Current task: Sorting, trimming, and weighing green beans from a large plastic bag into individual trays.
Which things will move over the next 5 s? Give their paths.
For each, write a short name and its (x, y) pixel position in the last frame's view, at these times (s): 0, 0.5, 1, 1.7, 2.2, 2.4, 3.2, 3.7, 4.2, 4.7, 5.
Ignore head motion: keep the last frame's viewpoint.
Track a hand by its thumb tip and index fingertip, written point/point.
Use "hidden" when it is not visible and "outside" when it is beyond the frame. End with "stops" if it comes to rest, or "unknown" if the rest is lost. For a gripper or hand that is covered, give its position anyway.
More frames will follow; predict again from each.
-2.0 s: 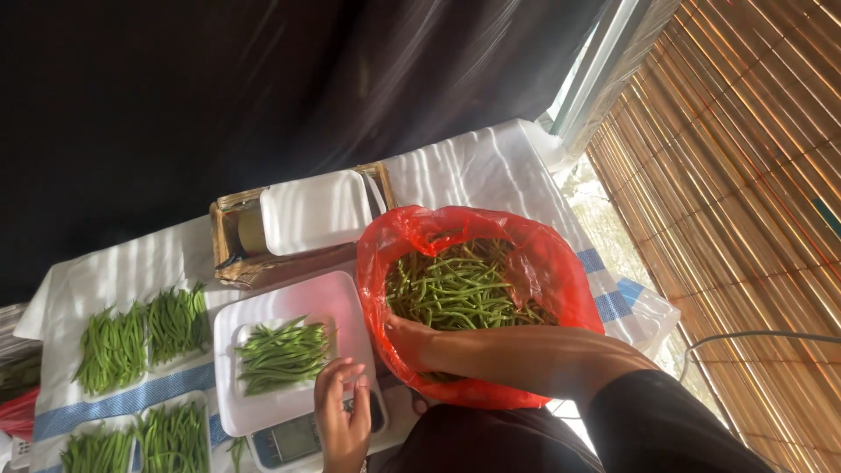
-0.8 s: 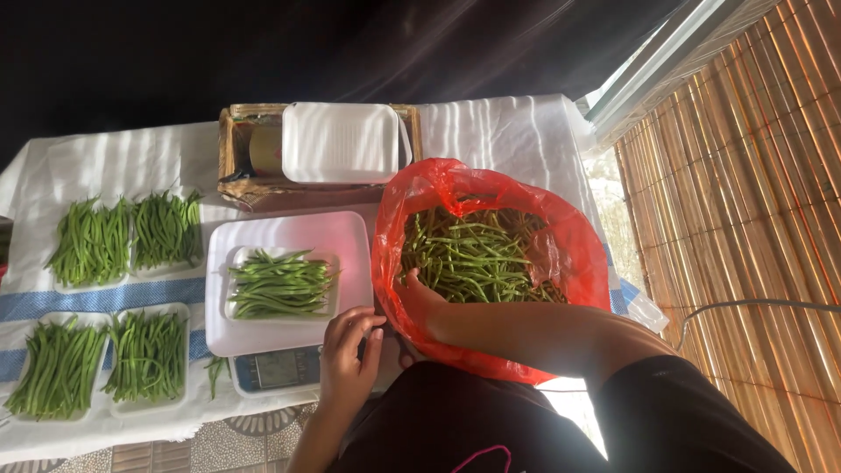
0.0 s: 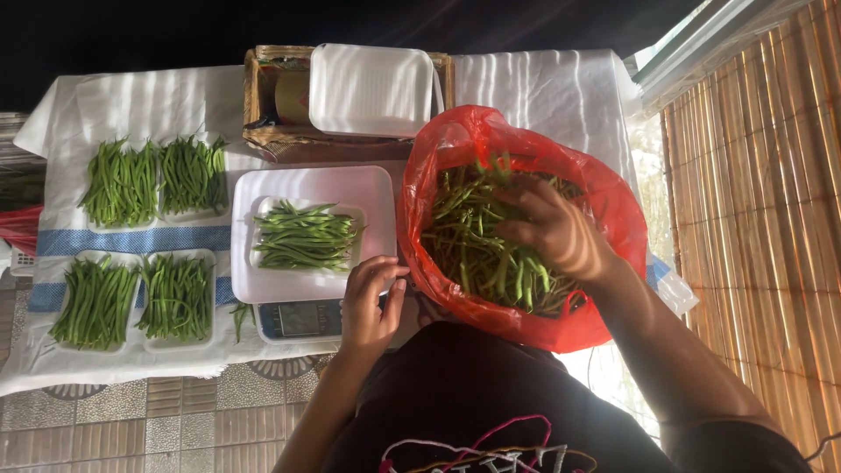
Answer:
small bunch of green beans: hidden hidden hidden hidden (467, 206) (475, 212) (508, 240) (480, 235) (474, 224) (468, 219) (498, 248)
left hand: (402, 280)/(406, 272) (439, 285)/(448, 277) (441, 284)/(449, 275) (485, 245)/(478, 240) (454, 238)/(457, 237) (464, 237)/(454, 205) (502, 260)/(494, 246) (487, 252)/(497, 250) (484, 246)/(492, 236) (483, 240)/(487, 227) (505, 263)/(509, 254)
right hand: (499, 236)/(491, 230) (561, 232)/(526, 202) (534, 264)/(540, 256) (543, 246)/(547, 242) (554, 236)/(556, 231) (567, 226)/(567, 222) (532, 211)/(534, 211) (569, 211)/(591, 189) (582, 231)/(607, 217) (488, 282)/(496, 262) (499, 235)/(491, 225)

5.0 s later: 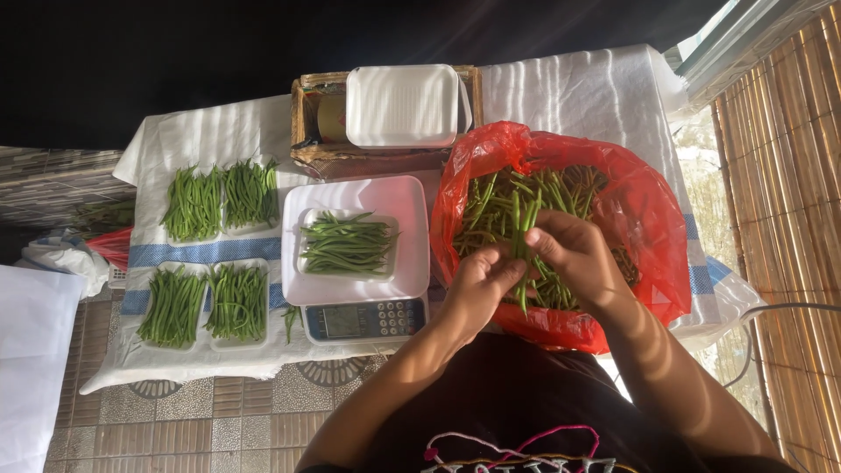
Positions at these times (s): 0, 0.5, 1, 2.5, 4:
small bunch of green beans: (520, 247) (532, 251) (489, 266) (510, 260) (461, 263)
left hand: (529, 261)/(533, 253) (531, 279)/(535, 270) (498, 266)/(508, 273) (513, 258)/(516, 261) (469, 260)/(479, 250)
right hand: (519, 233)/(513, 224) (523, 225)/(531, 231) (496, 243)/(500, 242) (534, 240)/(534, 240) (598, 221)/(600, 217)

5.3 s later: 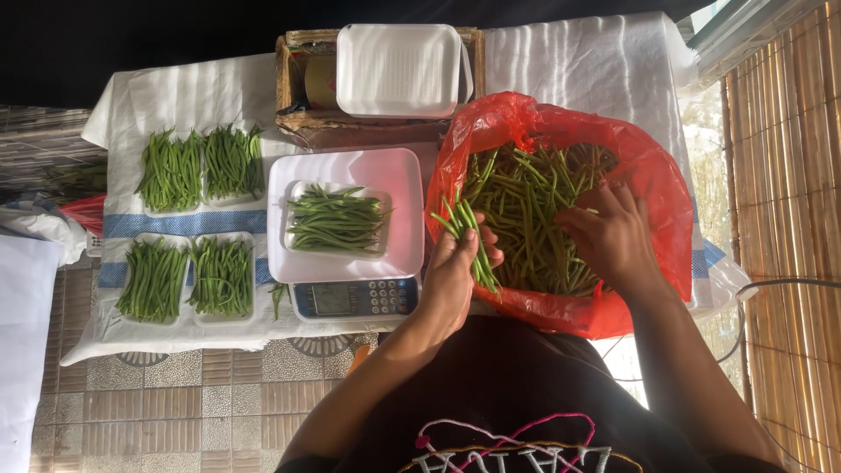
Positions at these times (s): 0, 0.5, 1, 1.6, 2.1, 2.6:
small bunch of green beans: (472, 243) (487, 243) (501, 260) (493, 252) (494, 246) (488, 241)
left hand: (470, 232)/(481, 219) (489, 241)/(500, 233) (505, 247)/(524, 244) (497, 238)/(508, 238) (508, 241)/(516, 240) (516, 249)/(509, 226)
right hand: (566, 221)/(564, 217) (503, 236)/(507, 225) (528, 195)/(521, 191) (510, 235)/(496, 227) (500, 227)/(506, 226) (494, 223)/(491, 216)

